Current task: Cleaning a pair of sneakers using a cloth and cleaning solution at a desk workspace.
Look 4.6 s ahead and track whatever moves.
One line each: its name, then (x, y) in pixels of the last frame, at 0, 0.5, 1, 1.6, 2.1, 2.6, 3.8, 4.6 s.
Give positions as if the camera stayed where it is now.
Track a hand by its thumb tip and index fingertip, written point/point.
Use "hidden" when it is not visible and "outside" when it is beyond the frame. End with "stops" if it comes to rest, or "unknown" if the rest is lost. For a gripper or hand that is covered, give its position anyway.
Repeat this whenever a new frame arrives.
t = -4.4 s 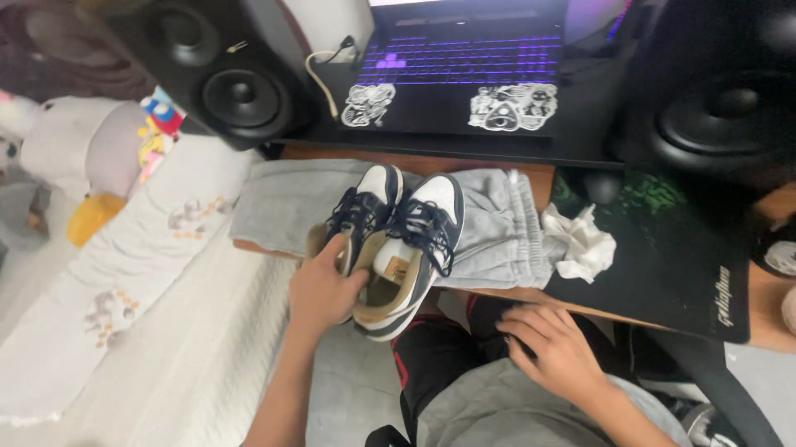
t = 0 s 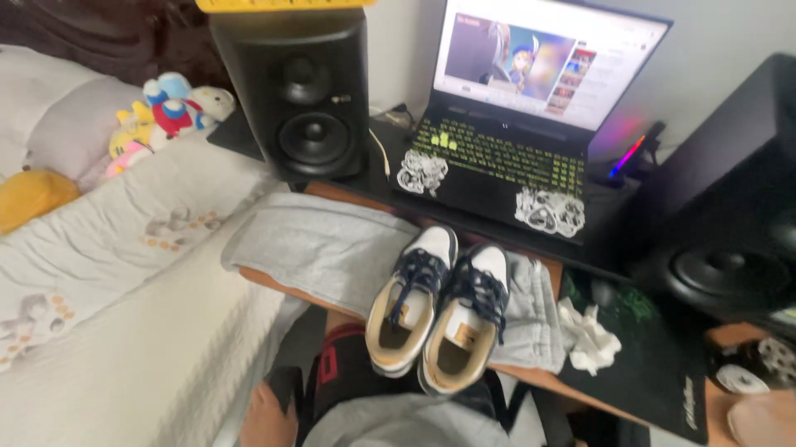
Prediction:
navy and white sneaker: (468, 319) (468, 319) (468, 319) (468, 319) (468, 319) (468, 319) (468, 319) (477, 306)

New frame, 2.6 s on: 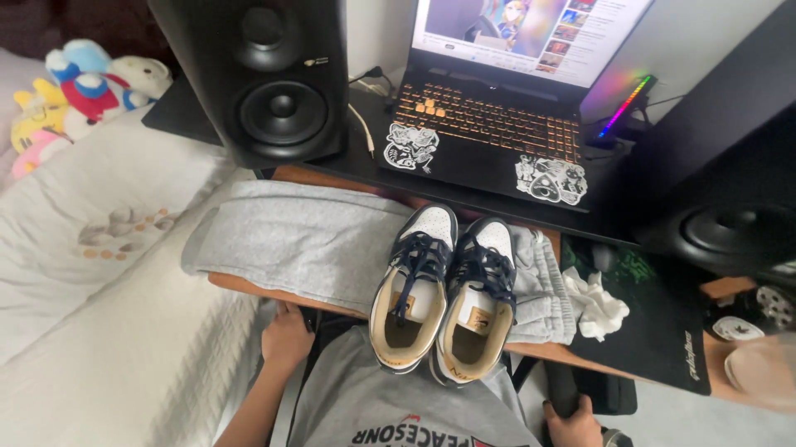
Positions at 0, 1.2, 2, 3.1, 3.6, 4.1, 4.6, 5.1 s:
navy and white sneaker: (414, 288) (414, 288) (415, 279) (420, 284) (418, 279) (356, 278) (238, 236) (241, 257)
navy and white sneaker: (478, 299) (478, 299) (476, 290) (478, 292) (479, 291) (411, 299) (302, 246) (304, 238)
left hand: (306, 326)/(287, 304) (353, 353)/(353, 342) (429, 353)/(395, 355) (439, 379)/(442, 345) (468, 395)/(452, 346) (391, 405)/(381, 346) (282, 336)/(271, 286) (316, 295)/(301, 298)
right hand: (546, 404)/(576, 401) (453, 380)/(476, 351) (434, 370)/(464, 358) (440, 385)/(471, 355) (525, 310)/(519, 299) (515, 310)/(510, 290) (481, 309)/(484, 304) (479, 313)/(482, 306)

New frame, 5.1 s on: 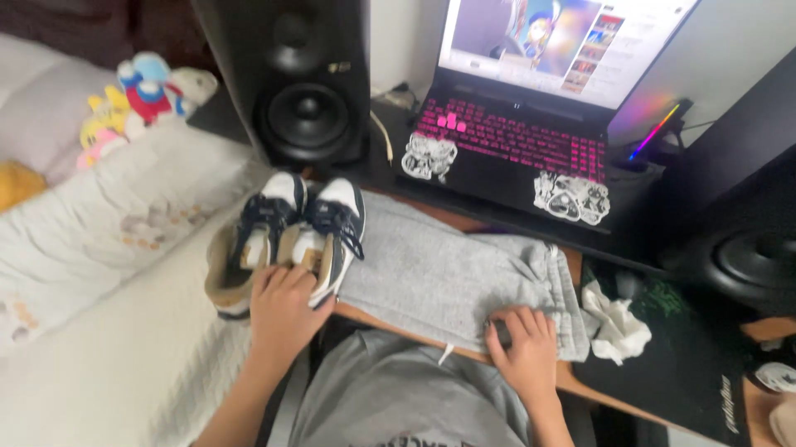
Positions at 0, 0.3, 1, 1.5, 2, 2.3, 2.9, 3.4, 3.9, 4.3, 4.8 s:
navy and white sneaker: (323, 238) (340, 253) (479, 276) (474, 273) (468, 278) (466, 279) (465, 265) (469, 261) (465, 265) (471, 261) (462, 265)
crumpled white cloth: (614, 325) (614, 325) (602, 313) (486, 293) (492, 289) (534, 275) (499, 292) (445, 280) (539, 261) (431, 292) (522, 271)
left hand: (328, 292)/(312, 293) (336, 308)/(311, 321) (435, 307)/(425, 288) (423, 275)/(420, 259) (421, 279)/(418, 261) (434, 294)/(419, 258) (423, 254)/(412, 237) (416, 245)/(411, 236) stops
right hand: (490, 328)/(494, 321) (489, 323)/(492, 318) (598, 330)/(602, 309) (478, 309)/(483, 290) (500, 295)/(487, 287) (530, 286)/(529, 265) (525, 299)/(514, 287) (450, 290)/(438, 284) (547, 266)/(549, 253) (430, 302)/(418, 291) (532, 285)/(525, 272)

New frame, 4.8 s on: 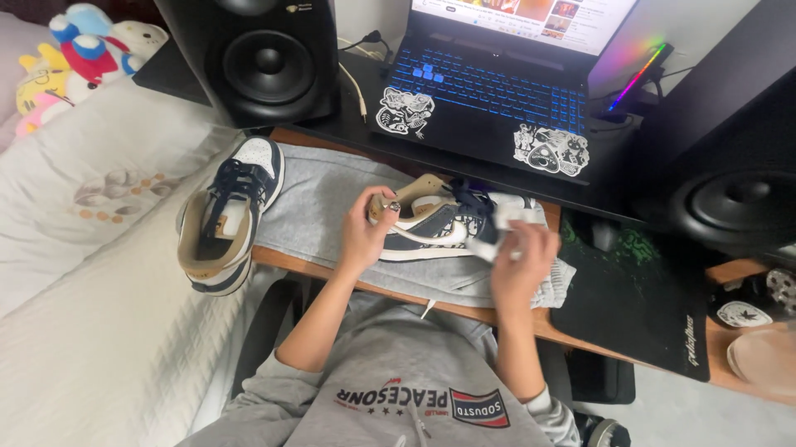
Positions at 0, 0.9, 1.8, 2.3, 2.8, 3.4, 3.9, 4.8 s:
crumpled white cloth: (506, 223) (439, 251) (388, 253) (497, 242) (409, 254) (466, 246) (447, 253) (510, 226)
right hand: (515, 239)/(508, 225) (449, 256)/(443, 247) (392, 261)/(382, 254) (510, 246)/(507, 237) (411, 263)/(407, 249) (475, 250)/(475, 240) (459, 266)/(457, 257) (524, 237)/(525, 222)

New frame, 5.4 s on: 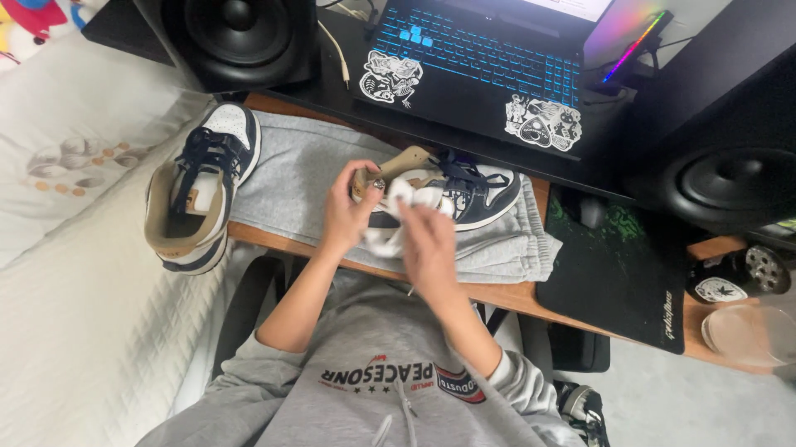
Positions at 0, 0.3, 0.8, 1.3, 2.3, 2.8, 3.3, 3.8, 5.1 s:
navy and white sneaker: (445, 192) (432, 196) (432, 195) (439, 190) (434, 197) (429, 196) (432, 194) (434, 192) (439, 196)
crumpled white cloth: (405, 211) (463, 215) (483, 199) (419, 212) (502, 201) (491, 197) (470, 200) (420, 215) (446, 236)
left hand: (382, 184)/(378, 169) (389, 192)/(380, 174) (387, 193)/(379, 174) (376, 184)/(376, 170) (354, 172)/(377, 171) (352, 172)/(375, 171) (354, 172)/(377, 172) (344, 172)/(376, 171) (355, 171)/(378, 171)
right hand: (411, 224)/(396, 205) (484, 226)/(472, 205) (458, 225)/(488, 196) (412, 242)/(403, 213) (513, 224)/(521, 198) (476, 229)/(511, 189) (456, 227)/(464, 204) (405, 250)/(408, 218) (453, 250)/(456, 231)

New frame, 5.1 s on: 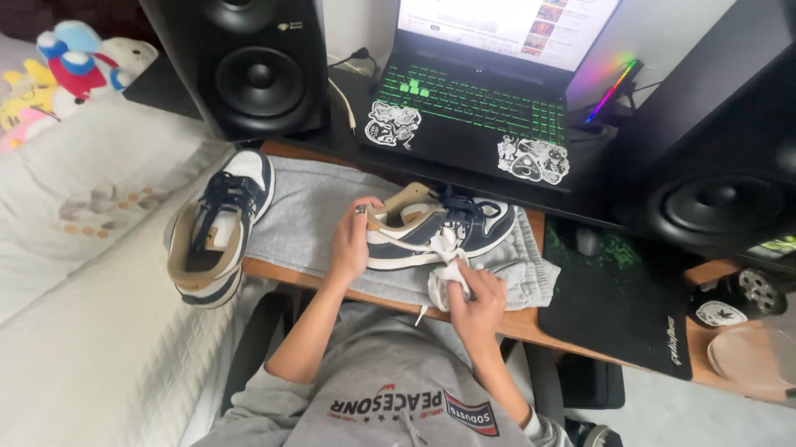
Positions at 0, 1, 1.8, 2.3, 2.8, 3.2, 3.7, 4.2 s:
crumpled white cloth: (446, 267) (476, 248) (462, 245) (480, 235) (441, 246) (480, 246) (379, 281) (389, 243)
right hand: (454, 281)/(455, 262) (476, 260)/(484, 236) (452, 261)/(462, 244) (464, 254)/(474, 227) (441, 264)/(443, 248) (485, 243)/(497, 229) (374, 294)/(369, 280) (390, 262)/(382, 249)

